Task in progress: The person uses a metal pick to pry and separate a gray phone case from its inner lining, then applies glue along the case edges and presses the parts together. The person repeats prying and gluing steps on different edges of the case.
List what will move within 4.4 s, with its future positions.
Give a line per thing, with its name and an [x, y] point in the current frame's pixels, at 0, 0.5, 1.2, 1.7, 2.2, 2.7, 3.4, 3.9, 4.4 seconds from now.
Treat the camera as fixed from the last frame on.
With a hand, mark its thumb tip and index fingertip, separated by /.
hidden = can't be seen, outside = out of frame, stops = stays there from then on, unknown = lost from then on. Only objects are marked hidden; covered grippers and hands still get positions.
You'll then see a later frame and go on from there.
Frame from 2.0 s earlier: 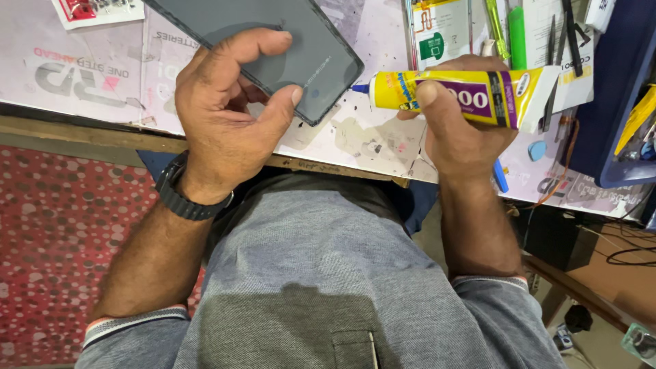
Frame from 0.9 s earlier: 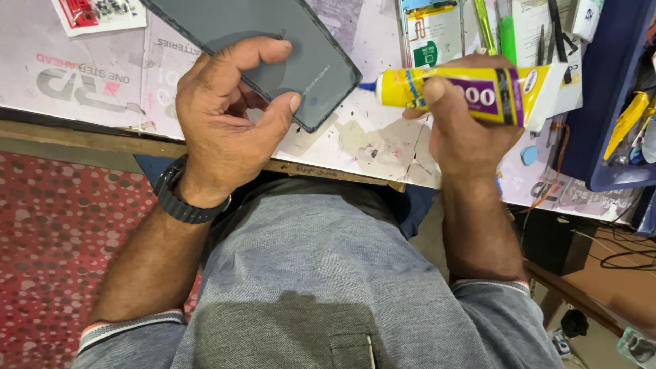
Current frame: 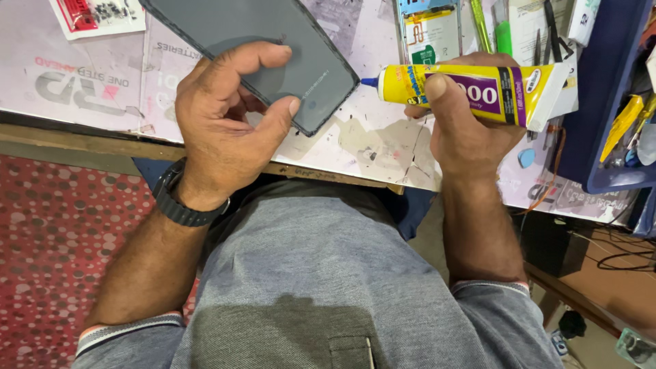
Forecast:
yellow and purple glue tube: [469, 90] [472, 92] [464, 86] [458, 89] [453, 91] [452, 82] [443, 66] [441, 71] [438, 74]
left hand: [296, 98]/[277, 53] [293, 99]/[278, 55] [294, 102]/[282, 55] [287, 101]/[276, 47] [286, 103]/[278, 51] [287, 107]/[279, 56] [287, 110]/[284, 50] [288, 113]/[288, 55] [285, 117]/[287, 61]
right hand: [440, 84]/[456, 69] [439, 80]/[456, 70] [427, 74]/[446, 66] [418, 79]/[434, 70] [418, 84]/[436, 70] [414, 73]/[433, 61] [407, 65]/[428, 51] [405, 65]/[424, 56] [398, 68]/[420, 54]

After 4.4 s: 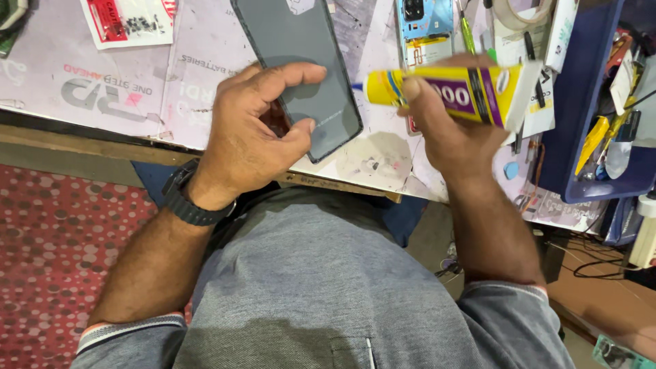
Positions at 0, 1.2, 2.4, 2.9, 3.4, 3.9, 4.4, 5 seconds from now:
gray phone back cover: [295, 56] [295, 53] [299, 58] [310, 69] [314, 66] [306, 69] stops
yellow and purple glue tube: [448, 91] [447, 99] [453, 112] [488, 124] [472, 108] [446, 85] [442, 92] [449, 59]
left hand: [308, 125]/[316, 74] [302, 119]/[312, 68] [296, 121]/[310, 73] [314, 115]/[309, 92] stops
right hand: [414, 84]/[432, 73] [412, 89]/[432, 82] [421, 107]/[436, 97] [459, 123]/[478, 113] [435, 97]/[454, 90] [414, 73]/[432, 66] [406, 83]/[424, 76] [417, 58]/[435, 47]

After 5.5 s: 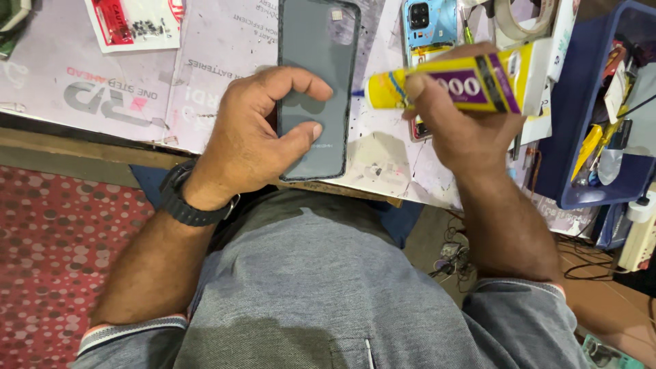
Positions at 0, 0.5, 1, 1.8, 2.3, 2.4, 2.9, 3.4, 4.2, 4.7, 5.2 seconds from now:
yellow and purple glue tube: [454, 84] [462, 63] [470, 42] [477, 14] [479, 4] [478, 21] [477, 2] [479, 3] [477, 4] stops
right hand: [419, 86]/[437, 80] [426, 54]/[444, 50] [434, 43]/[448, 36] [442, 9]/outside [445, 1]/outside [439, 2]/outside outside outside outside outside outside

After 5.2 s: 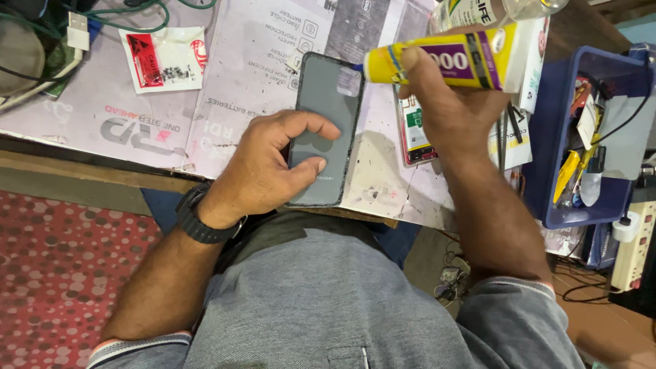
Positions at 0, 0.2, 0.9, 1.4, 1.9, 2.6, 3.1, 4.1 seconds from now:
yellow and purple glue tube: [446, 60] [432, 56] [445, 60] [440, 59] [433, 59] [408, 52] stops
right hand: [416, 50]/[436, 42] [406, 55]/[426, 42] [409, 51]/[424, 46] [404, 47]/[421, 41] [400, 53]/[420, 42] [376, 45]/[391, 43] [372, 48]/[388, 44] [378, 49]/[392, 39]

